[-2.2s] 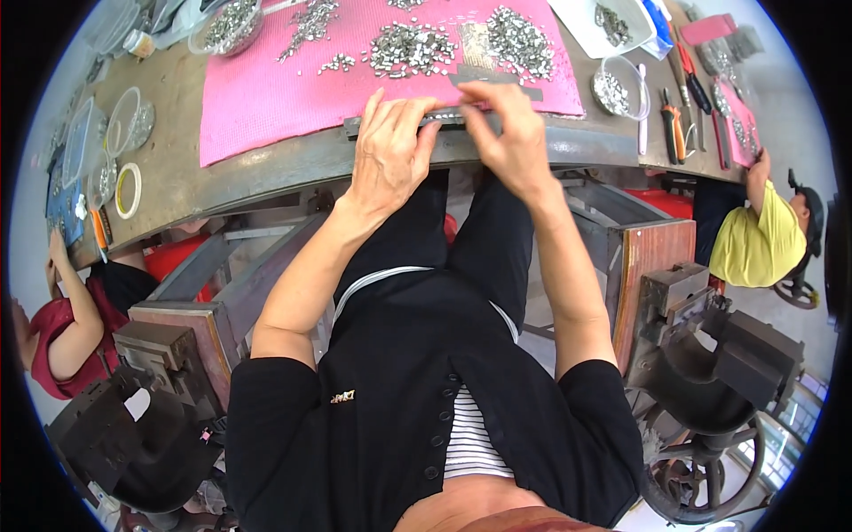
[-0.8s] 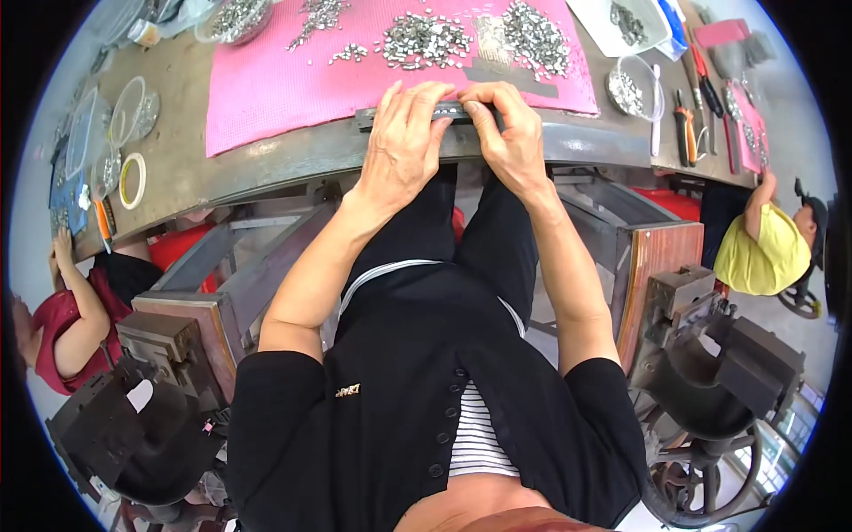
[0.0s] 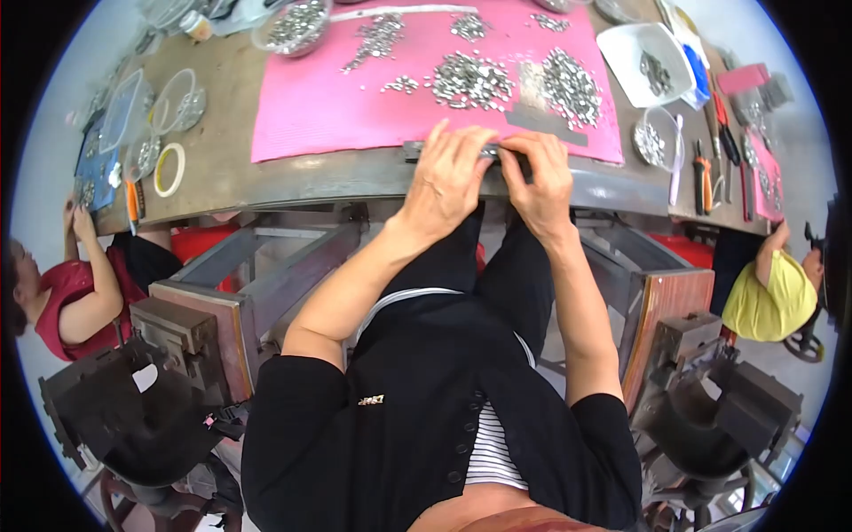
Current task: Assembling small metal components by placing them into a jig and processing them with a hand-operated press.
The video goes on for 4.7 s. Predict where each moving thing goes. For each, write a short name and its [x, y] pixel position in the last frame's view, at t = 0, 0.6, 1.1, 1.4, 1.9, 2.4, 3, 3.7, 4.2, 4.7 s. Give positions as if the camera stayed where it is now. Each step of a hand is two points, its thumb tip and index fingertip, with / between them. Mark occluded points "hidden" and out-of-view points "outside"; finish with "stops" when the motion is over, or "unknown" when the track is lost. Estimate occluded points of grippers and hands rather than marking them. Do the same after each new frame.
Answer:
left hand: [482, 162]/[490, 131] [375, 62]/[375, 38] [380, 56]/[382, 46] [371, 53]/[374, 45] [416, 86]/[422, 80] [402, 104]/[406, 96] [420, 118]/[420, 109] [433, 140]/[431, 132] [443, 150]/[441, 141] [412, 113]/[411, 106]
right hand: [503, 152]/[507, 142] [509, 158]/[511, 150] [421, 39]/[422, 36] [400, 35]/[407, 31] [507, 111]/[512, 105] [507, 123]/[507, 117] [468, 146]/[472, 138] [474, 142]/[471, 132] [467, 121]/[460, 114] [444, 109]/[437, 102]

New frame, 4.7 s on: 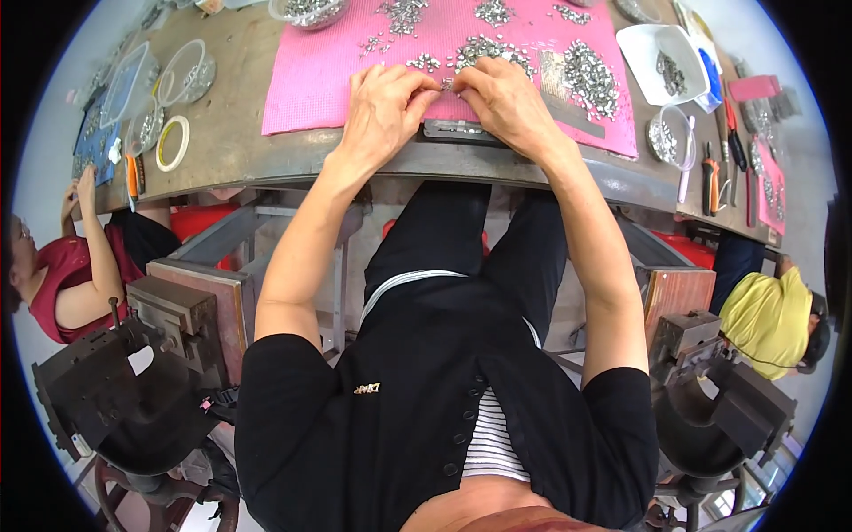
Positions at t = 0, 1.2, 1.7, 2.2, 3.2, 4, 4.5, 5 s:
long dark steel jig: [479, 133] [482, 135] [485, 136] [479, 133] [479, 133] [495, 137] [501, 136] [485, 134]
left hand: [434, 93]/[433, 85] [474, 126]/[474, 116] [477, 130]/[475, 123] [434, 88]/[434, 80] [431, 90]/[429, 81] [484, 127]/[485, 119] [489, 136]/[489, 126] [448, 86]/[445, 74]
right hand: [465, 91]/[458, 84] [492, 130]/[495, 123] [492, 130]/[497, 123] [479, 95]/[471, 85] [477, 83]/[481, 78] [506, 108]/[507, 102] [509, 102]/[512, 98] [506, 131]/[512, 126]

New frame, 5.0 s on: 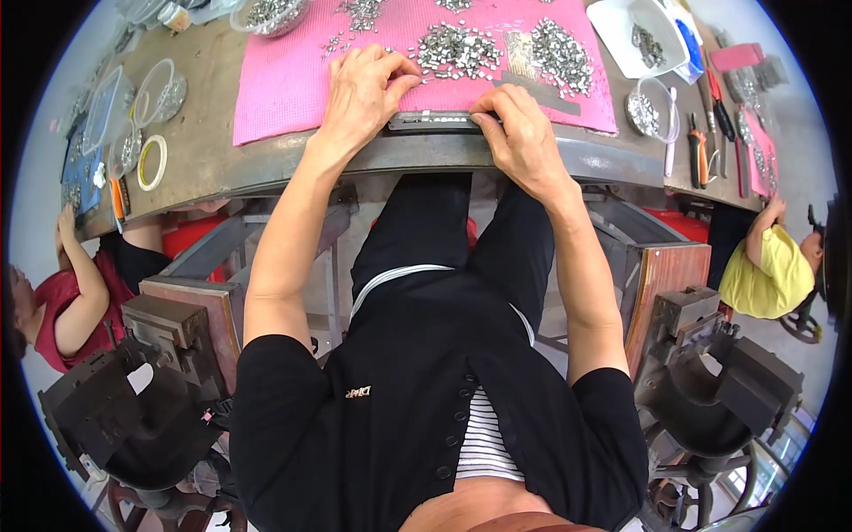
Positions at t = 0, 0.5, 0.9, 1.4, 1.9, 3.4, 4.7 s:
long dark steel jig: [453, 122] [450, 122] [458, 123] [458, 123] [481, 125] [681, 247] [695, 332]
left hand: [415, 78]/[411, 66] [385, 85]/[382, 81] [381, 90]/[379, 84] [452, 109]/[451, 103] [468, 120]/[469, 112] [638, 197]/[656, 182] [655, 347]/[695, 314]
right hand: [476, 118]/[482, 112] [471, 123]/[477, 119] [429, 77]/[433, 67] [481, 93]/[486, 85] [482, 92]/[484, 87] [659, 295]/[682, 282] [655, 509]/[648, 515]

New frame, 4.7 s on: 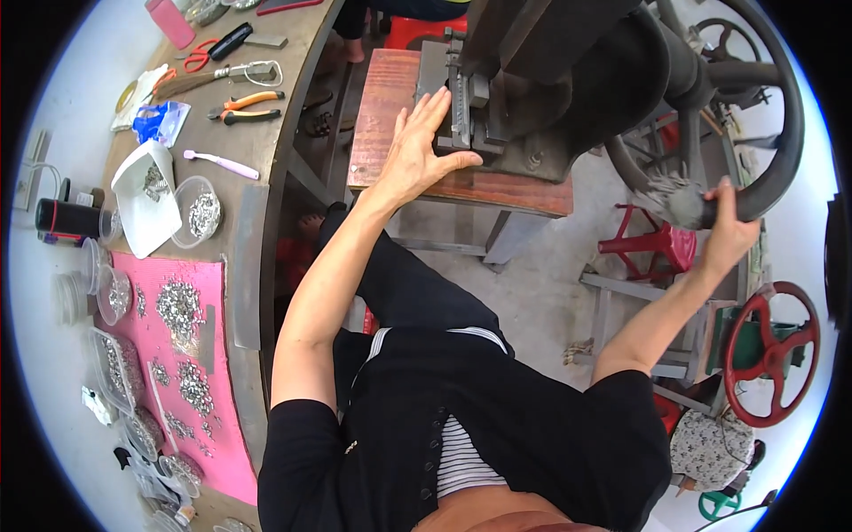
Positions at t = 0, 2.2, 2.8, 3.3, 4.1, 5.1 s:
long dark steel jig: [459, 106] [462, 118] [258, 349] [238, 373] [244, 380] [246, 371]
dark iron press handwheel: [706, 100] hidden [686, 213] stops
left hand: [480, 164]/[446, 90] [459, 130]/[457, 109] [268, 362]/[249, 362] [240, 390]/[224, 385] [262, 452]/[262, 437] [215, 330]/[189, 319]

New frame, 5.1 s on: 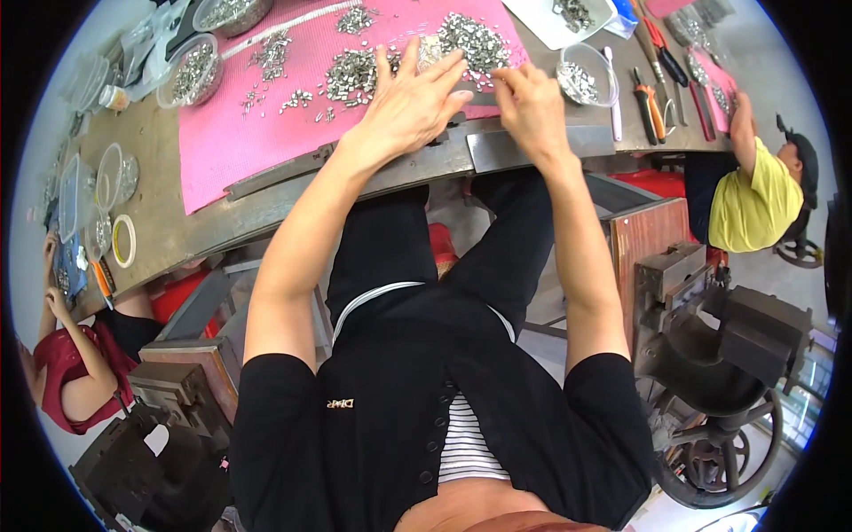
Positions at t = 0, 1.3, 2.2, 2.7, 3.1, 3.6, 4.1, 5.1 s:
left hand: [461, 99]/[459, 61] [461, 85]/[463, 77] [451, 89]/[445, 82] [421, 94]/[416, 92] [423, 95]/[421, 91] [421, 97]/[416, 96] [419, 103]/[416, 100] [424, 104]/[420, 100]
right hand: [496, 81]/[493, 73] [489, 99]/[482, 92] [488, 98]/[492, 96] [440, 126]/[444, 118] [429, 128]/[428, 121] [485, 85]/[484, 80] [492, 94]/[491, 89] [490, 98]/[494, 93]

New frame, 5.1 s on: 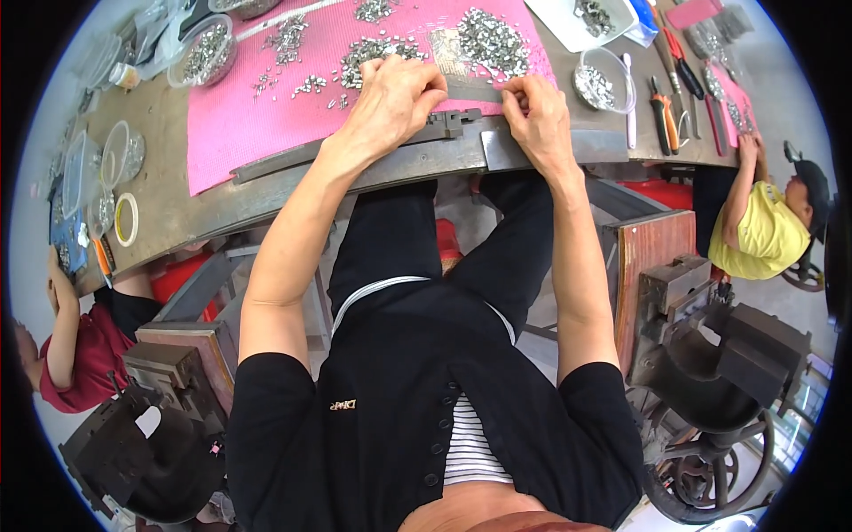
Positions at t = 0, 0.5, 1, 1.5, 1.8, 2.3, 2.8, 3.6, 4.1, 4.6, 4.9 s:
left hand: [437, 97]/[434, 93] [419, 92]/[417, 87] [422, 94]/[420, 89] [415, 125]/[411, 116] [414, 125]/[413, 113] [419, 124]/[420, 116] [390, 124]/[387, 114] [391, 128]/[392, 121] stops
right hand: [505, 95]/[509, 91] [507, 99]/[512, 95] [502, 94]/[506, 92] [432, 124]/[434, 116] [437, 122]/[437, 113] [595, 74]/[596, 69] [587, 76]/[591, 74] [595, 79]/[597, 77] [505, 94]/[501, 85] [494, 95]/[495, 90] [483, 93]/[488, 90]

